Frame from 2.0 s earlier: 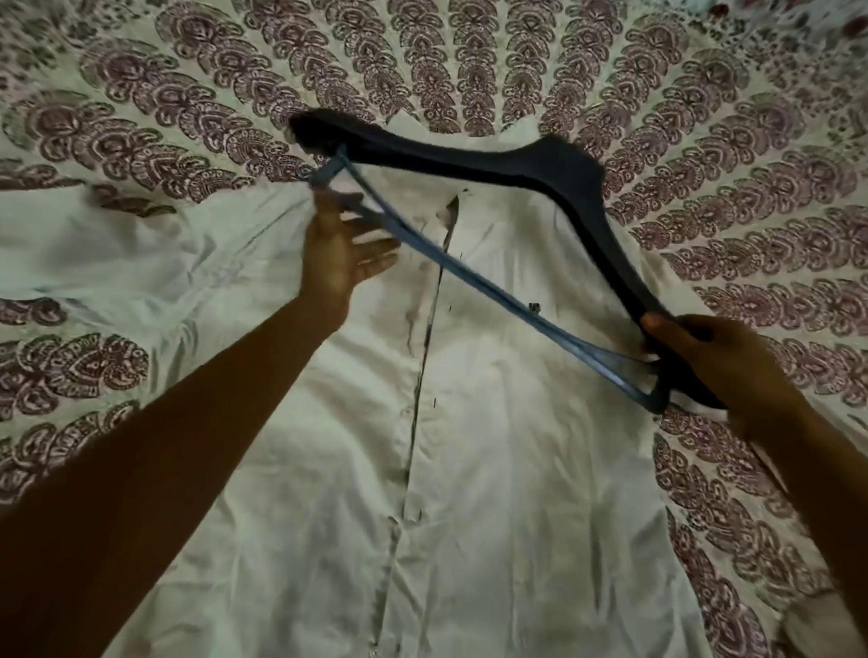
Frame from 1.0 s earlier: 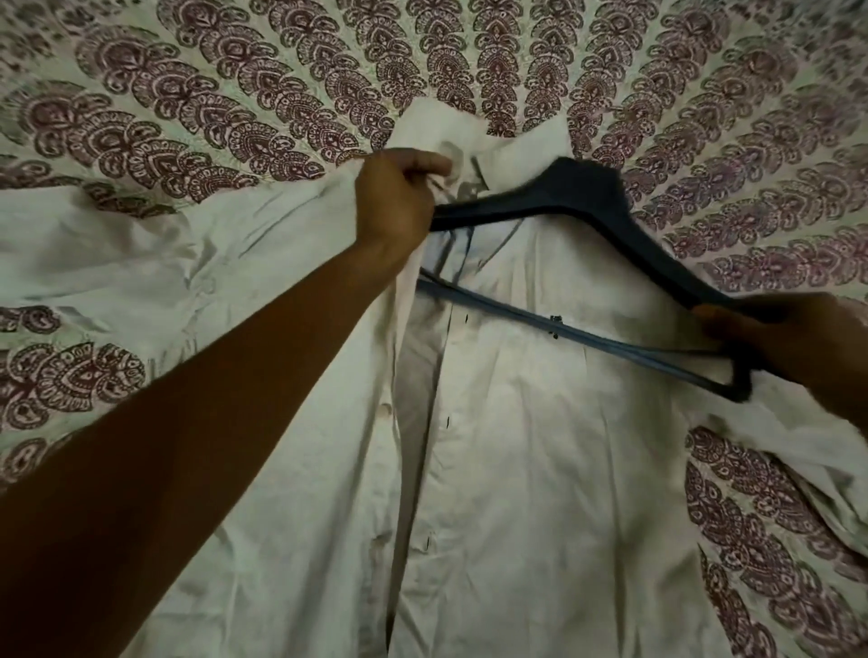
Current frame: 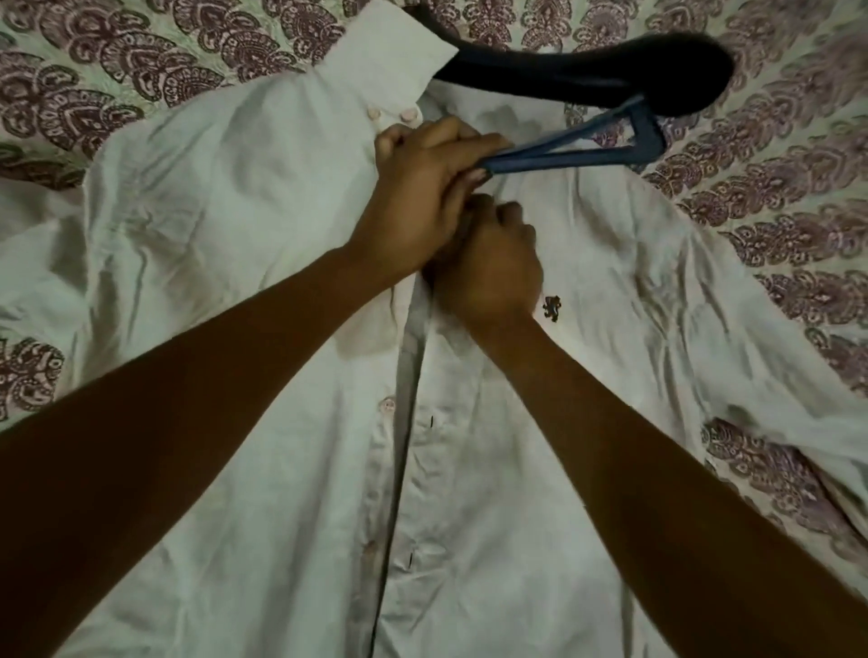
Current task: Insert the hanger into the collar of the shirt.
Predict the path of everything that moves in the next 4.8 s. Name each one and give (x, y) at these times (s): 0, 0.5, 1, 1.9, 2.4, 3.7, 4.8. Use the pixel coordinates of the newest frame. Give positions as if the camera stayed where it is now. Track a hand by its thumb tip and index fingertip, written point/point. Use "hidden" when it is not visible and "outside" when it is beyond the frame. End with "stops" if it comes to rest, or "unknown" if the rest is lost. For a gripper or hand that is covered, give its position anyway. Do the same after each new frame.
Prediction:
black hanger with blue bar: (481, 71) (479, 104) (478, 128) (433, 60) stops
white long-sleeved button-up shirt: (407, 495) (410, 494) (418, 495) (424, 496) (419, 488) (390, 498) outside
left hand: (475, 160)/(506, 131) (472, 203)/(497, 177) (486, 211)/(504, 204) (482, 158)/(461, 132) (463, 197)/(483, 148) (478, 548)/(479, 490) outside
right hand: (436, 234)/(463, 211) (643, 151)/(620, 153) (555, 117)/(553, 151) (478, 229)/(460, 230) (558, 234)/(625, 157) outside/(561, 600) outside

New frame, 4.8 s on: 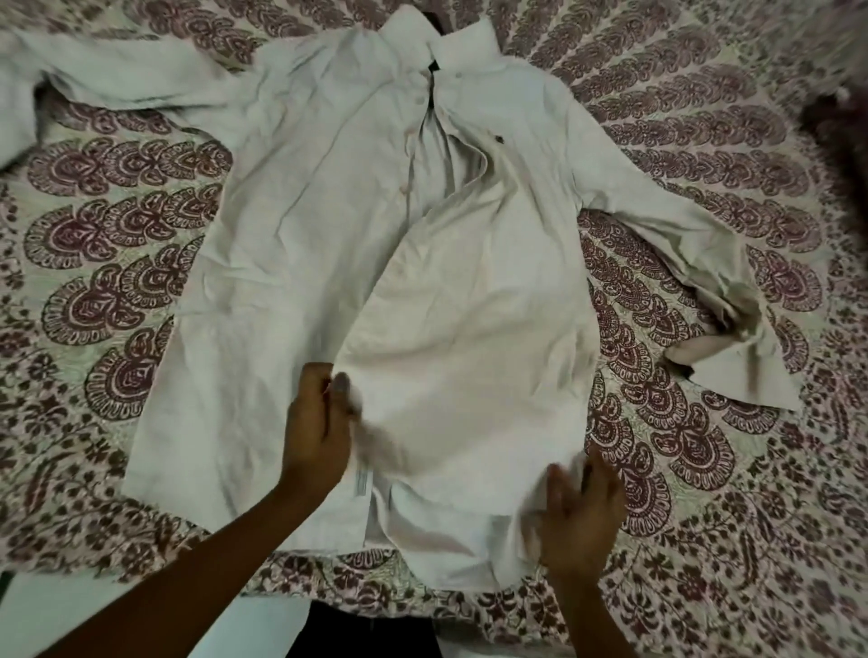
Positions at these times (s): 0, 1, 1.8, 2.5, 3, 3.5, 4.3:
white long-sleeved button-up shirt: (393, 292) (387, 302) (369, 307) (375, 300) (380, 301) (383, 300) (388, 310)
left hand: (345, 374)/(348, 383) (197, 414)/(143, 404) (303, 476)/(301, 415) (380, 529)/(384, 463) (405, 507)/(399, 439) (428, 471)/(420, 406) (411, 199)/(410, 176)
right hand: (551, 459)/(583, 449) (536, 493)/(579, 465) (399, 512)/(435, 445) (580, 485)/(600, 492) (541, 466)/(580, 439) (487, 481)/(545, 439) (418, 218)/(425, 206)

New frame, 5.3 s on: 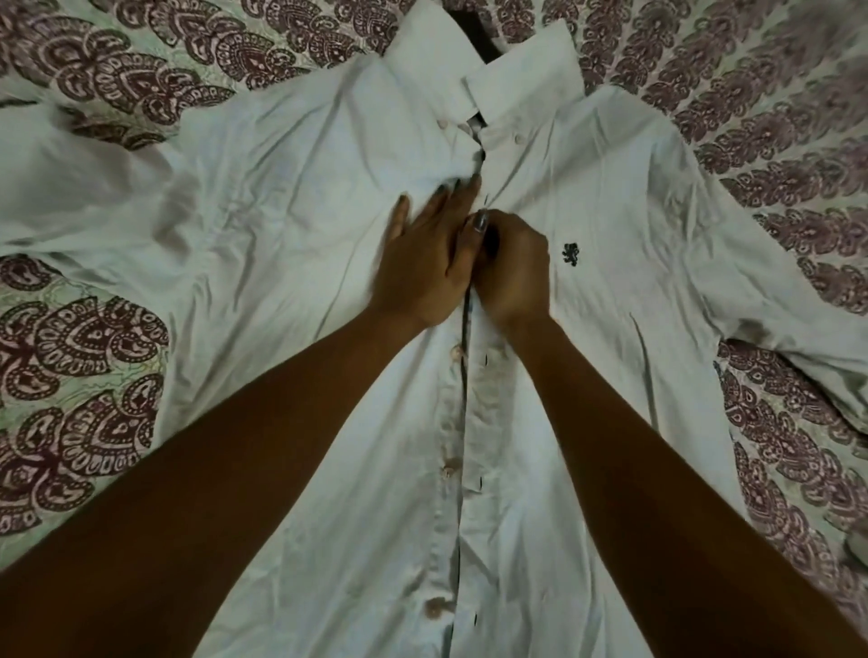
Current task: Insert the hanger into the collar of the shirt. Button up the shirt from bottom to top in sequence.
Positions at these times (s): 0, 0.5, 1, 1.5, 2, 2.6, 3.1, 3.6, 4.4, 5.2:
white long-sleeved button-up shirt: (458, 468) (458, 471) (457, 479) (458, 503) (454, 566) outside outside outside (471, 656) outside
left hand: (477, 216)/(473, 173) (487, 249)/(477, 198) (485, 252)/(474, 198) (464, 489)/(439, 414) outside outside outside outside outside outside
right hand: (477, 225)/(464, 245) (617, 219)/(676, 185) (608, 317)/(668, 268) (450, 571)/(483, 494) outside outside outside outside outside outside

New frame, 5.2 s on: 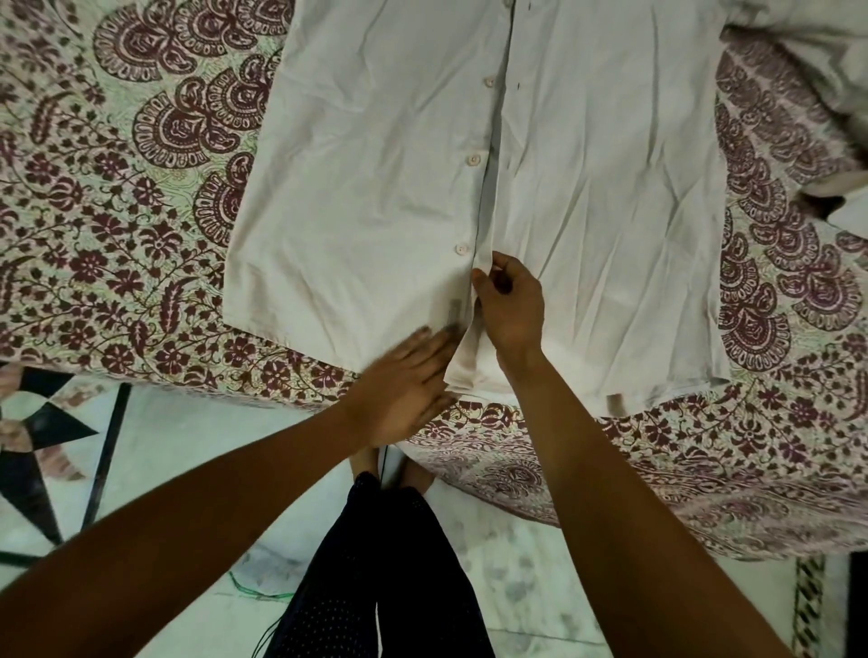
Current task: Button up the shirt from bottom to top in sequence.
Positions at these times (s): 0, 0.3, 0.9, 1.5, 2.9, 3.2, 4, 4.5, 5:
left hand: (459, 390)/(466, 356) (445, 327)/(444, 305) (442, 381)/(453, 363) (460, 245)/(458, 238) (448, 250)/(443, 235) (456, 256)/(448, 229) (454, 246)/(448, 227) (461, 252)/(470, 237) (457, 254)/(464, 238)
right hand: (476, 270)/(480, 258) (468, 279)/(483, 261) (466, 308)/(477, 315) (490, 259)/(483, 265) (482, 253)/(466, 248) (477, 250)/(468, 245) (469, 259)/(462, 254) (474, 254)/(470, 250) (476, 255)/(472, 253)

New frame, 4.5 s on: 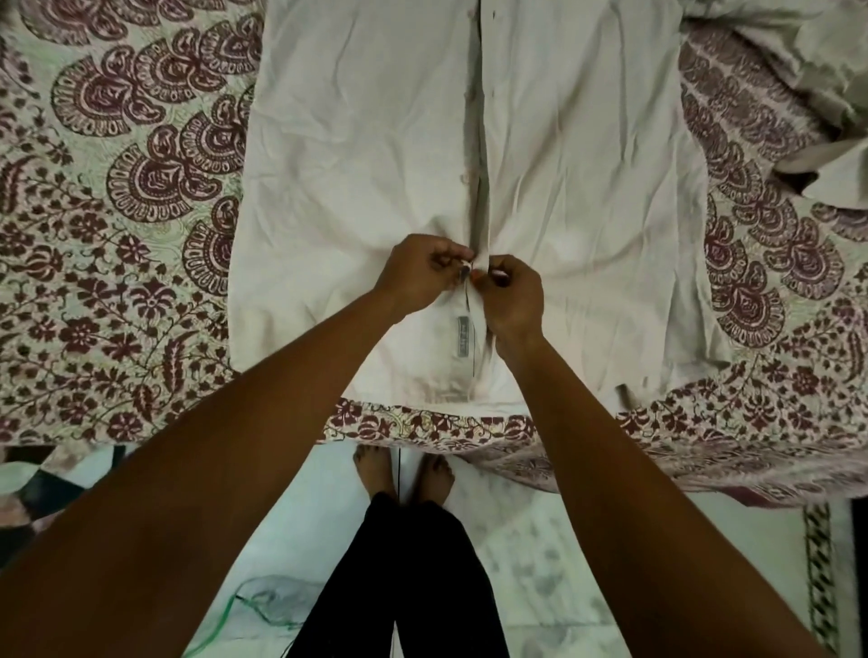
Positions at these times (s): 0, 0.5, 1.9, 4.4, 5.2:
white long-sleeved button-up shirt: (475, 133) (472, 136) (469, 137) (479, 151) (474, 149)
left hand: (461, 271)/(468, 254) (458, 273)/(462, 257) (480, 241)/(481, 235) (380, 340)/(360, 284) (449, 361)/(451, 355)
right hand: (475, 272)/(470, 269) (478, 273)/(472, 271) (501, 255)/(491, 255) (608, 319)/(636, 288) (470, 377)/(473, 377)

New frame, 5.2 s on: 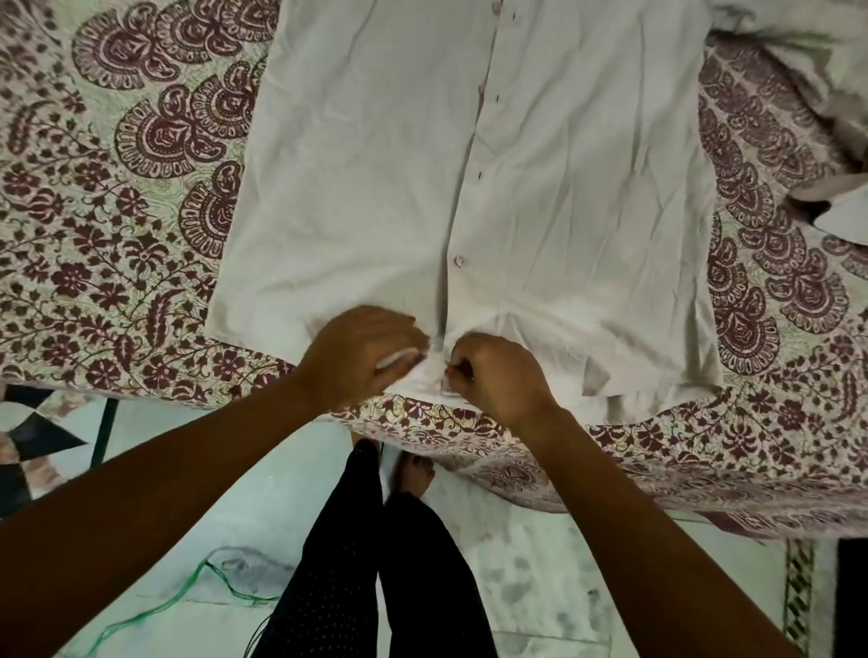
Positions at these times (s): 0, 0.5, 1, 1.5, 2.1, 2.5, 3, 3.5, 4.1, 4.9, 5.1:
white long-sleeved button-up shirt: (475, 136) (475, 132) (487, 127) (487, 128) (482, 118) (480, 117) stops
left hand: (423, 345)/(430, 341) (435, 159)/(446, 166) (472, 176)/(469, 173) (471, 170)/(470, 172) (463, 171)/(465, 169) (471, 153)/(465, 168) (464, 173)/(453, 153) (454, 172)/(450, 150) (464, 176)/(459, 160) (453, 229)/(437, 149) (439, 85)/(433, 70)
right hand: (448, 366)/(452, 366) (455, 177)/(480, 178) (498, 193)/(486, 199) (492, 186)/(491, 179) (488, 167)/(469, 182) (470, 171)/(470, 165) (473, 177)/(466, 176) (476, 180)/(476, 189) (471, 175)/(478, 167) (535, 158)/(543, 169) (500, 94)/(499, 96)

